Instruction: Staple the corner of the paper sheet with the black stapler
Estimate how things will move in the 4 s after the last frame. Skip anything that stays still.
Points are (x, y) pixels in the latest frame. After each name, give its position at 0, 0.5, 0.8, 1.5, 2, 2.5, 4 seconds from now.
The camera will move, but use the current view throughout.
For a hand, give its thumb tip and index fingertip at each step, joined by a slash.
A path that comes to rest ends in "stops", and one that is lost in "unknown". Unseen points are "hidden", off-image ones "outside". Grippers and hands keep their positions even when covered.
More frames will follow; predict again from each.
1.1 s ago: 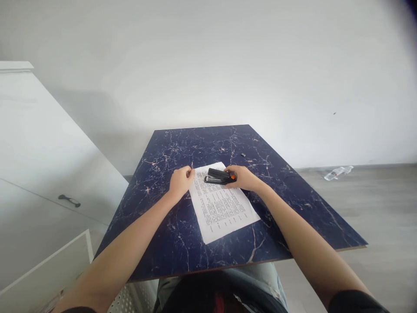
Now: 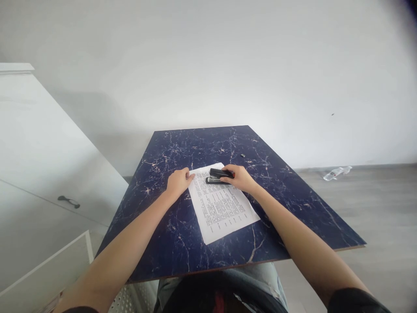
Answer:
black stapler: (220, 177) (239, 166) (240, 167) (236, 171) (233, 172) (238, 170) (237, 171)
printed paper sheets: (220, 203) (214, 205) (215, 208) (209, 216) stops
left hand: (194, 175)/(189, 178) (192, 179)/(191, 175) (194, 180)/(194, 171) (194, 183)/(200, 179) stops
right hand: (222, 176)/(222, 173) (239, 164)/(241, 163) (239, 167)/(241, 166) (237, 174)/(234, 169) (225, 154)/(225, 161) (222, 162)/(221, 164) (237, 174)/(238, 172)

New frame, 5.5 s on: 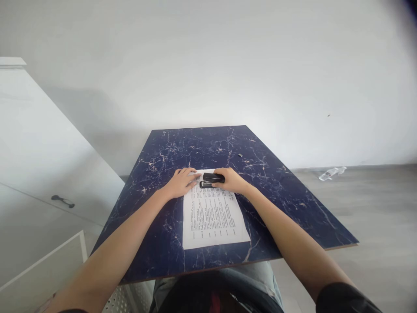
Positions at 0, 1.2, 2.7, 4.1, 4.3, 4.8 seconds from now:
black stapler: (213, 180) (224, 178) (275, 173) (284, 179) (278, 186) (276, 186)
printed paper sheets: (212, 208) (227, 205) (224, 205) (263, 200) (265, 198) (267, 197)
left hand: (196, 182)/(202, 176) (196, 182)/(201, 176) (195, 180)/(200, 175) (238, 190)/(241, 182) (242, 189)/(245, 181) (218, 185)/(217, 184)
right hand: (214, 184)/(216, 181) (228, 183)/(231, 179) (275, 173)/(284, 170) (287, 182)/(288, 176) (282, 188)/(283, 181) (286, 186)/(287, 180)

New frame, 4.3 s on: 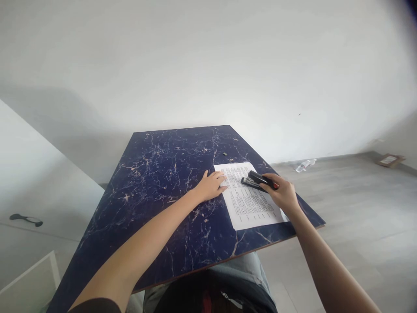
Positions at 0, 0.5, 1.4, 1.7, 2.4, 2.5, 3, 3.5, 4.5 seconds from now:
black stapler: (259, 182) (257, 183) (258, 183) (258, 183) (258, 183) (258, 183) (258, 183) (255, 182) (201, 190)
printed paper sheets: (248, 195) (249, 193) (249, 193) (249, 193) (249, 193) (249, 193) (249, 193) (247, 194) (193, 202)
left hand: (227, 187)/(229, 180) (204, 185)/(203, 184) (188, 185)/(186, 189) (188, 185)/(186, 189) (188, 185)/(186, 189) (188, 185)/(186, 189) (189, 185)/(186, 189) (199, 181)/(199, 183) (169, 166)/(173, 159)
right hand: (262, 184)/(263, 177) (265, 181)/(266, 176) (194, 190)/(197, 192) (194, 190)/(197, 192) (194, 190)/(197, 192) (194, 190)/(197, 192) (196, 191)/(199, 193) (249, 189)/(247, 187) (202, 206)/(197, 199)

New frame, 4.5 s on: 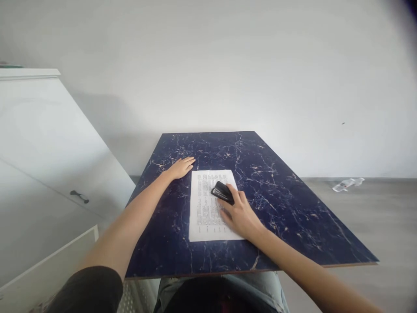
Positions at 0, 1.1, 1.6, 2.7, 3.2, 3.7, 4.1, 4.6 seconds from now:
black stapler: (223, 193) (169, 194) (211, 183) (222, 181) stops
printed paper sheets: (215, 204) (160, 211) (163, 208) stops
left hand: (193, 166)/(196, 160) (165, 170)/(168, 163) (164, 169)/(169, 162) (205, 183)/(207, 175) (204, 187)/(207, 176) (203, 185)/(204, 181) (200, 186)/(202, 181) (198, 185)/(198, 180)
right hand: (224, 210)/(219, 201) (176, 204)/(170, 192) (213, 187)/(209, 178) (231, 176)/(228, 177) (231, 175)/(228, 177) (224, 184)/(226, 179) stops

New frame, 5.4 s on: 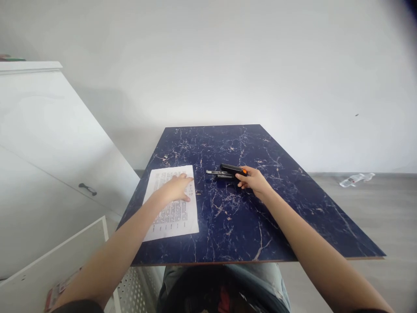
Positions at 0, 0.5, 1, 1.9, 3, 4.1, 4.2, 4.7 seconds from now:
black stapler: (231, 171) (229, 171) (227, 174) (227, 175) (227, 174) (218, 178) (217, 180) (224, 172)
printed paper sheets: (171, 200) (212, 203) (221, 204) stops
left hand: (188, 201)/(193, 182) (232, 205)/(232, 194) (217, 187)/(220, 187) (204, 181)/(207, 175) (205, 176)/(204, 173) (198, 167)/(204, 169) (198, 167)/(205, 169) (189, 165)/(192, 165)
right hand: (234, 175)/(236, 170) (233, 174)/(234, 169) (230, 178)/(231, 173) (231, 179)/(231, 173) (232, 177)/(233, 172) (229, 188)/(219, 187) (226, 192)/(216, 192) (231, 175)/(230, 169)

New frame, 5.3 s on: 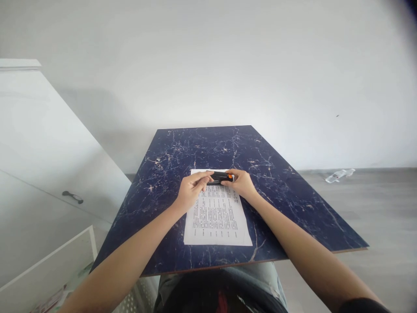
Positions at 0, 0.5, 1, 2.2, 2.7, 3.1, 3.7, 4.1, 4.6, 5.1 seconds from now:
left hand: (208, 177)/(211, 173) (220, 192)/(217, 182) (202, 174)/(201, 178) (158, 166)/(160, 157) (161, 161)/(165, 161) (187, 164)/(187, 162) (200, 181)/(205, 181) (199, 181)/(205, 180) (199, 181)/(203, 181) (195, 171)/(196, 169)
right hand: (222, 182)/(225, 175) (218, 192)/(214, 192) (247, 153)/(250, 152) (222, 178)/(221, 171) (221, 184)/(218, 173) stops

